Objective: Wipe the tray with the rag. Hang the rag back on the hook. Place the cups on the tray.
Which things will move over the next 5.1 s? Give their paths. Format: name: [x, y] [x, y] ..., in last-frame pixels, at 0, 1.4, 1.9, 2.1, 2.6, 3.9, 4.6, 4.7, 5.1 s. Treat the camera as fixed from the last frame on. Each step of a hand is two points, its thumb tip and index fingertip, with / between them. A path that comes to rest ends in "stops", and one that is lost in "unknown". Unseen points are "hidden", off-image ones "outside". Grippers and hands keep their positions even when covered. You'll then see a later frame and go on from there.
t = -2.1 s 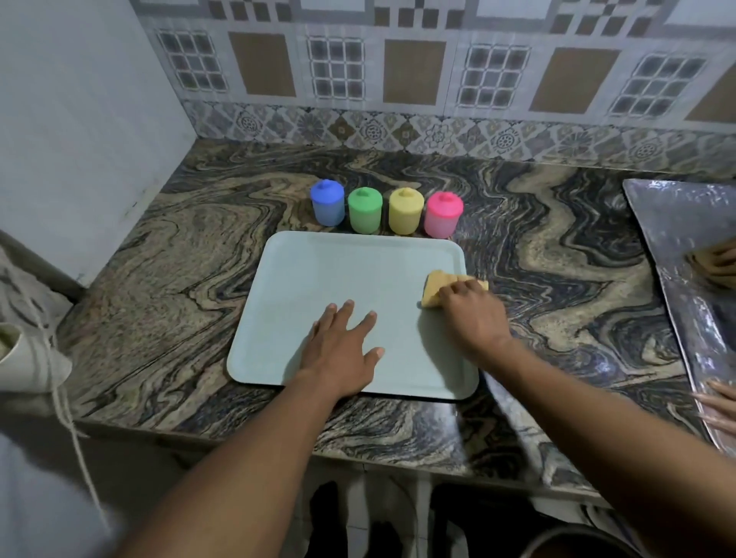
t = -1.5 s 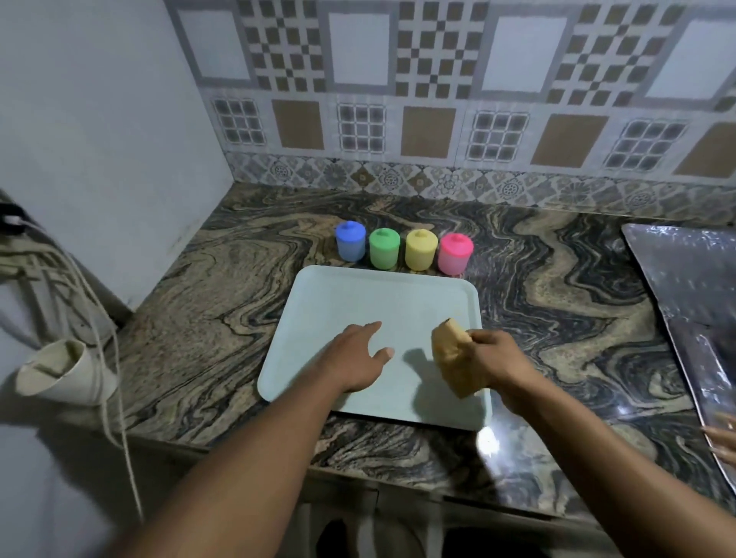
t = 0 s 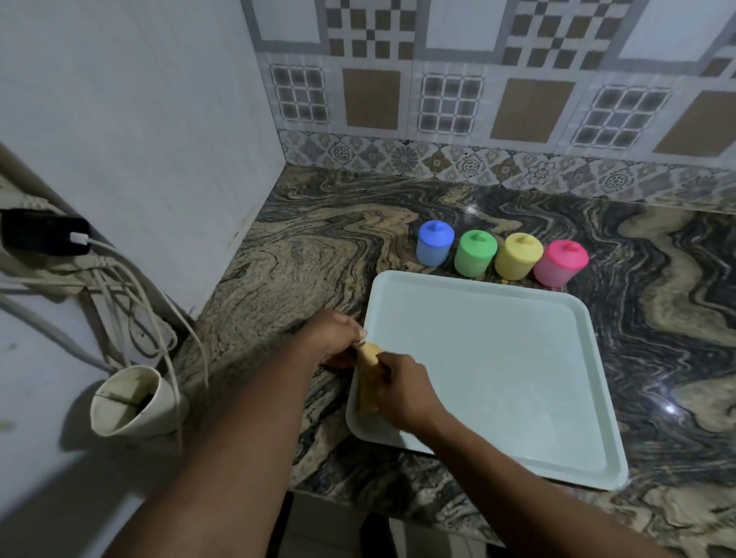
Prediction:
yellow rag: [369, 375] [470, 282] [395, 188] [315, 143] outside outside stops
left hand: [358, 331]/[363, 336] [477, 275]/[480, 278] [365, 152]/[371, 167] [316, 75]/[300, 98] outside outside outside outside [442, 117]/[434, 63]
right hand: [372, 373]/[380, 388] [508, 252]/[491, 264] [424, 159]/[410, 165] [325, 69]/[314, 92] outside outside outside outside [547, 46]/[520, 54]

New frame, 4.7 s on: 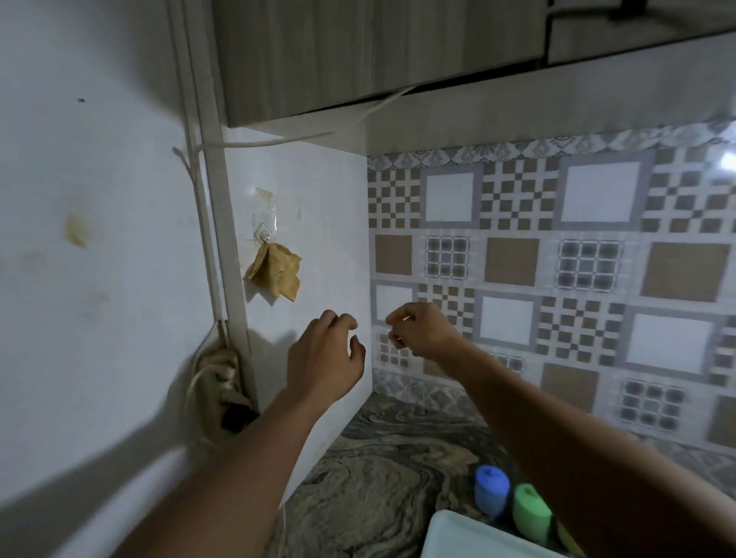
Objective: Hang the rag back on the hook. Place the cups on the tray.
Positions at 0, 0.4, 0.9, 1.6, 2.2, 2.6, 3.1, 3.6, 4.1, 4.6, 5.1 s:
blue lidded cup: [491, 490] [491, 490] [491, 490] [497, 492] [493, 477] [483, 523] [472, 535] [467, 528] stops
green lidded cup: [531, 512] [531, 512] [531, 512] [533, 511] [538, 500] [526, 545] [519, 553] [528, 557] stops
yellow lidded cup: [568, 537] [568, 537] [568, 537] [568, 537] [568, 537] [568, 537] [568, 537] [568, 537] [592, 525] [585, 550] outside
pink lidded cup: [637, 543] [637, 543] [637, 543] [637, 543] [637, 543] [637, 543] [637, 543] [628, 542] [631, 547] outside outside
left hand: [358, 336]/[356, 322] [475, 400]/[472, 371] [496, 424]/[495, 393] [491, 509]/[501, 461] [489, 494]/[491, 462] [480, 550]/[481, 502] outside/[476, 514] [550, 520]/[546, 460] [590, 546]/[594, 506] outside/[590, 527] outside/[595, 550]
right hand: [396, 322]/[388, 322] [529, 376]/[516, 376] [536, 414]/[526, 413] [524, 506]/[522, 467] [524, 501]/[536, 475] [513, 549]/[525, 518] outside/[520, 528] [619, 537]/[630, 500] [618, 549]/[630, 520] outside/[638, 538] outside

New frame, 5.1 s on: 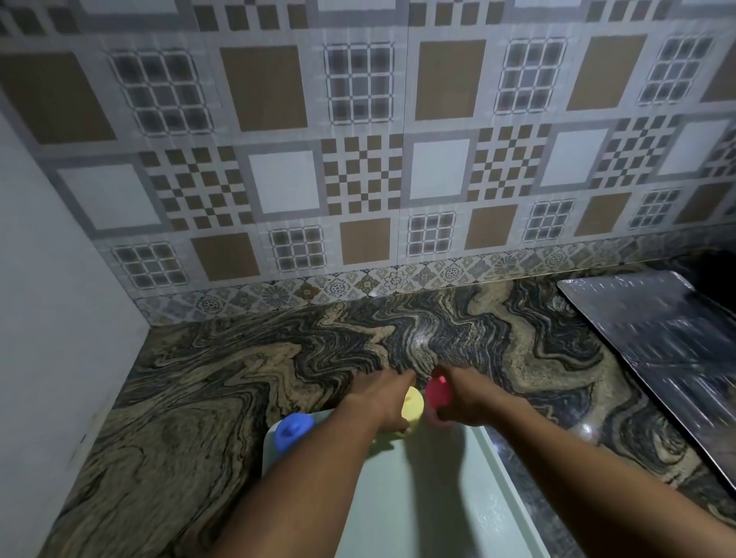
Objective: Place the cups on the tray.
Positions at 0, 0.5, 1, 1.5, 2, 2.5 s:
pale green tray: [408, 495] [408, 495] [408, 495] [385, 468] [371, 393] [365, 352]
left hand: [407, 429]/[407, 383] [407, 414]/[399, 353] [414, 553]/[393, 478] outside/[366, 517] [367, 456]/[349, 419] [356, 394]/[342, 367]
right hand: [439, 415]/[435, 378] [439, 412]/[440, 349] [442, 543]/[435, 469] [423, 553]/[417, 513] [390, 444]/[391, 413] [376, 389]/[379, 362]

